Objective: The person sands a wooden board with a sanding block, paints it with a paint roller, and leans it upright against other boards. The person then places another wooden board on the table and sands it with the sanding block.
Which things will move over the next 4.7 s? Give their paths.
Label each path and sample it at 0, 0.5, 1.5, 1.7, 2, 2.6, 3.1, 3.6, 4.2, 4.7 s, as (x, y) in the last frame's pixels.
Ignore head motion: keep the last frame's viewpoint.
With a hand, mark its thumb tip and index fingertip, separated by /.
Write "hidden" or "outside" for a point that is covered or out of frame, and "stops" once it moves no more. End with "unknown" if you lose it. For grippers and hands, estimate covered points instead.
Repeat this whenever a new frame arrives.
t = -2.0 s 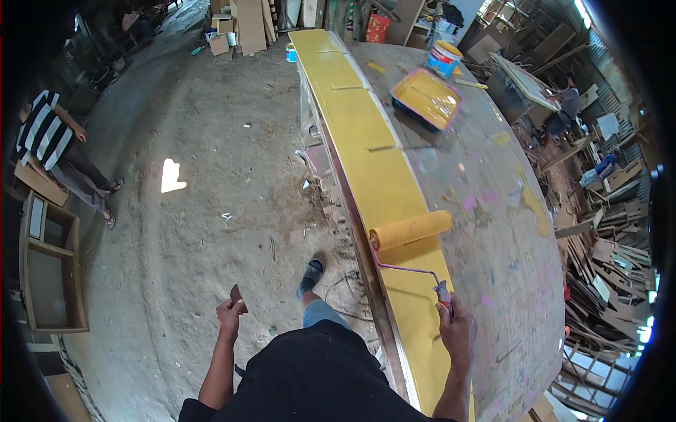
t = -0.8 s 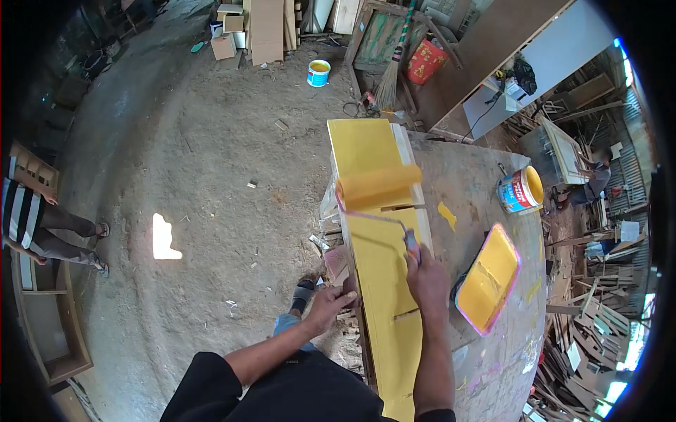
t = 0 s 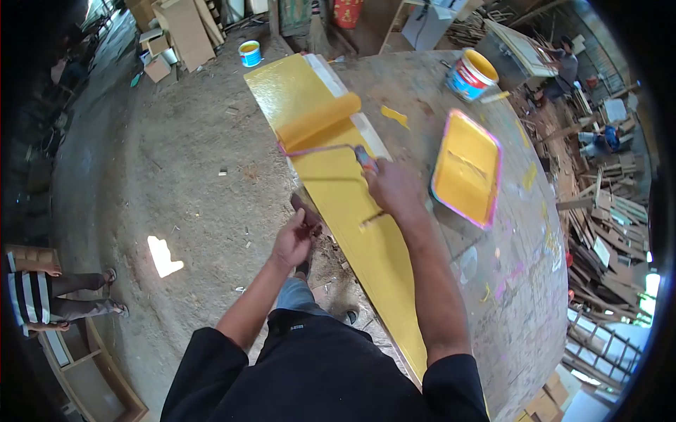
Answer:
yellow painted slotted board: (364, 237) (412, 298) (451, 371) (456, 388) (459, 391) (465, 402) (462, 409) (454, 405) (468, 421) (380, 246)
paint roller: (319, 124) (452, 338) (467, 405) outside outside outside outside outside outside outside
curved brown sandpaper piece: (303, 209) (301, 204) (381, 336) (388, 347) (387, 346) (399, 376) (411, 392) (407, 382) (424, 398) (433, 407)
left hand: (300, 210)/(311, 209) (302, 203)/(308, 207) (382, 342)/(379, 333) (392, 350)/(387, 342) (393, 348)/(388, 341) (406, 379)/(398, 370) (421, 391)/(411, 383) (416, 382)/(408, 374) (428, 400)/(421, 394) (433, 411)/(433, 406)
right hand: (369, 173)/(379, 173) (470, 377)/(479, 363) (463, 418)/(473, 407) outside outside outside outside outside outside outside

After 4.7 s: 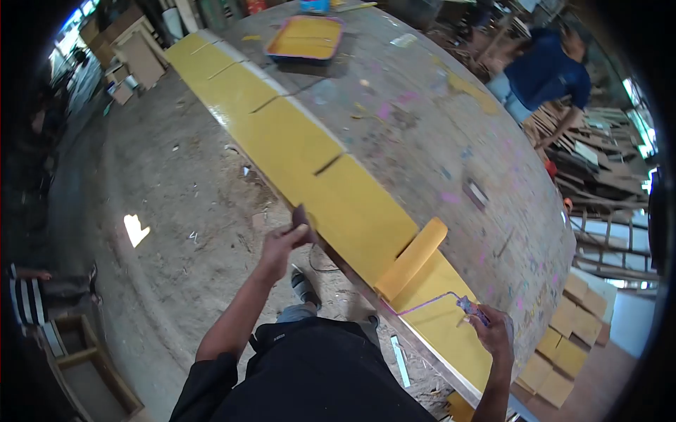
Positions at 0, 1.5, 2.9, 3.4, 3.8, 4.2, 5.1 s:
yellow painted slotted board: (322, 185) (322, 185) (246, 99) (239, 98) (244, 100) (248, 110) (286, 127)
paint roller: (412, 262) (190, 60) (303, 43) stops
curved brown sandpaper piece: (302, 222) (168, 103) (183, 94) (188, 91) (188, 95) (183, 107) (189, 88)
left hand: (303, 227)/(308, 225) (167, 103)/(172, 105) (182, 93)/(186, 95) (187, 89)/(193, 93) (187, 92)/(193, 97) (181, 103)/(189, 105) (193, 80)/(198, 81)
right hand: (469, 322)/(475, 312) (191, 53)/(201, 53) (285, 70)/(297, 67) (289, 60)/(303, 57) (275, 87)/(282, 91) (275, 91)/(283, 93) (342, 220)/(348, 210)

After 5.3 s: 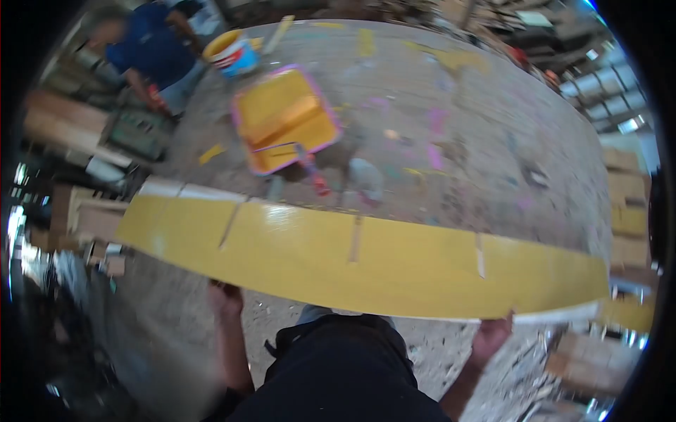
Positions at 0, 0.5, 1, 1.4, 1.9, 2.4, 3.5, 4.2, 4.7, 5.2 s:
yellow painted slotted board: (349, 264) (362, 252) (442, 288) (479, 312) (568, 339) (606, 347) hidden hidden hidden hidden
left hand: (214, 270)/(218, 261) (252, 242)/(257, 244) (227, 252)/(243, 235) (191, 253)/(206, 237) unknown
right hand: (510, 310)/(505, 297) (523, 331)/(525, 312) (515, 351)/(519, 334) (514, 377)/(517, 359) unknown

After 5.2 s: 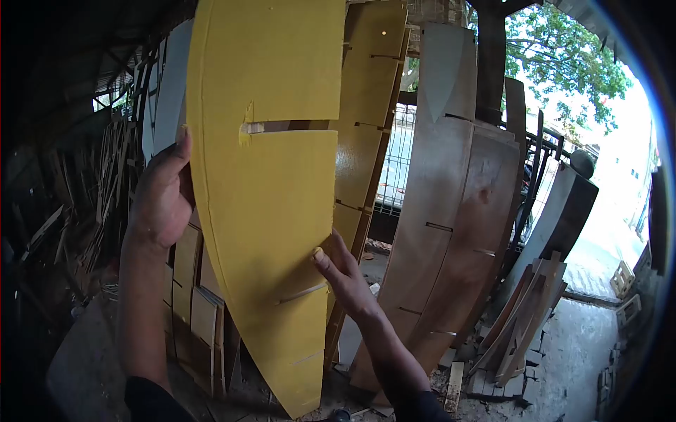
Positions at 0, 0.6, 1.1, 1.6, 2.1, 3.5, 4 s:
yellow painted slotted board: (269, 164) (298, 163) (277, 164) (312, 154) (332, 168) hidden hidden
left hand: (182, 132)/(215, 129) (227, 123)/(253, 122) (226, 123)/(248, 130) (280, 128)/(285, 139) (306, 148)/(310, 150) outside unknown
right hand: (310, 255)/(327, 225) (299, 260)/(341, 232) (281, 241)/(327, 215) (304, 210)/(336, 198) (328, 203)/(344, 191) (205, 404)/(201, 393) unknown

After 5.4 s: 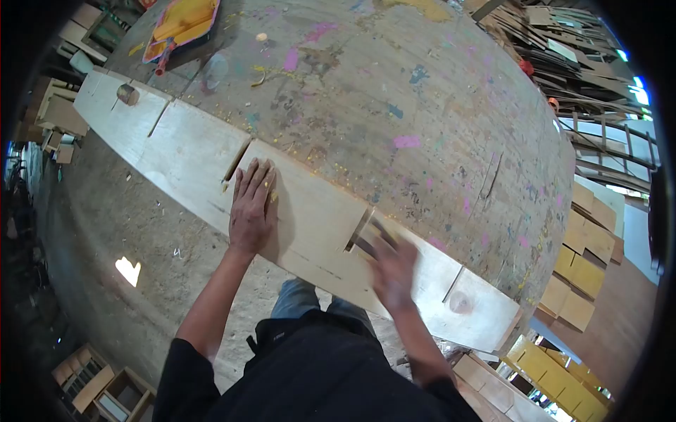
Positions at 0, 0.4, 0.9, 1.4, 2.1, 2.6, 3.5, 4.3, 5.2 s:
dark sanding block: (375, 241) (368, 215) (473, 289) (453, 295) (438, 288) (505, 306) (490, 280) (413, 229) (358, 192)
left hand: (272, 195)/(273, 169) (272, 195)/(276, 171) (274, 193)/(280, 171) (276, 195)/(280, 172) (269, 191)/(274, 171) (270, 189)/(273, 169) (272, 192)/(276, 171) (267, 198)/(270, 173) (175, 170)/(161, 129)
right hand: (369, 261)/(372, 236) (371, 234)/(375, 213) (450, 294)/(462, 277) (442, 305)/(459, 292) (439, 299)/(459, 285) (502, 311)/(513, 305) (500, 292)/(499, 284) (420, 249)/(415, 230) (350, 200)/(344, 177)

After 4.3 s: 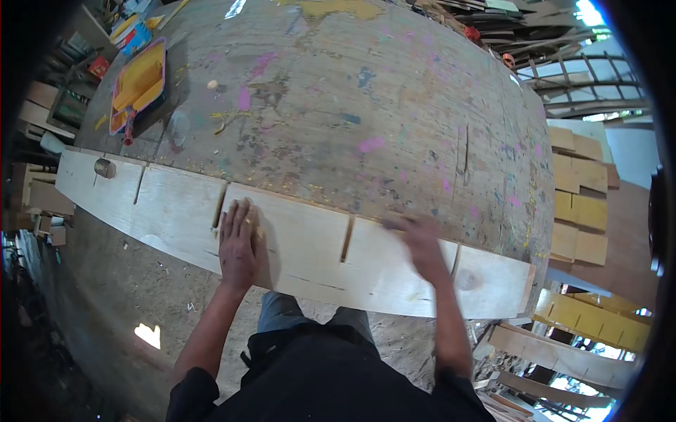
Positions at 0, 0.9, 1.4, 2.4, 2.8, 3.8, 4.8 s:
curved brown sandpaper piece: (105, 168) (105, 168) (105, 168) (105, 168) (105, 168) (105, 168) (91, 166)
dark sanding block: (396, 224) (333, 205) (236, 237) (196, 223) (201, 200) (142, 216) (122, 197)
left hand: (254, 234)/(251, 210) (167, 229)/(143, 194) (168, 229)/(145, 195) (139, 222)/(130, 191) (139, 222)/(130, 191) (117, 221)/(108, 194) (81, 162)/(87, 161)
right hand: (408, 241)/(398, 224) (330, 214)/(318, 195) (240, 257)/(230, 234) (198, 235)/(198, 217) (198, 225)/(201, 209) (149, 230)/(143, 212) (128, 210)/(124, 194)

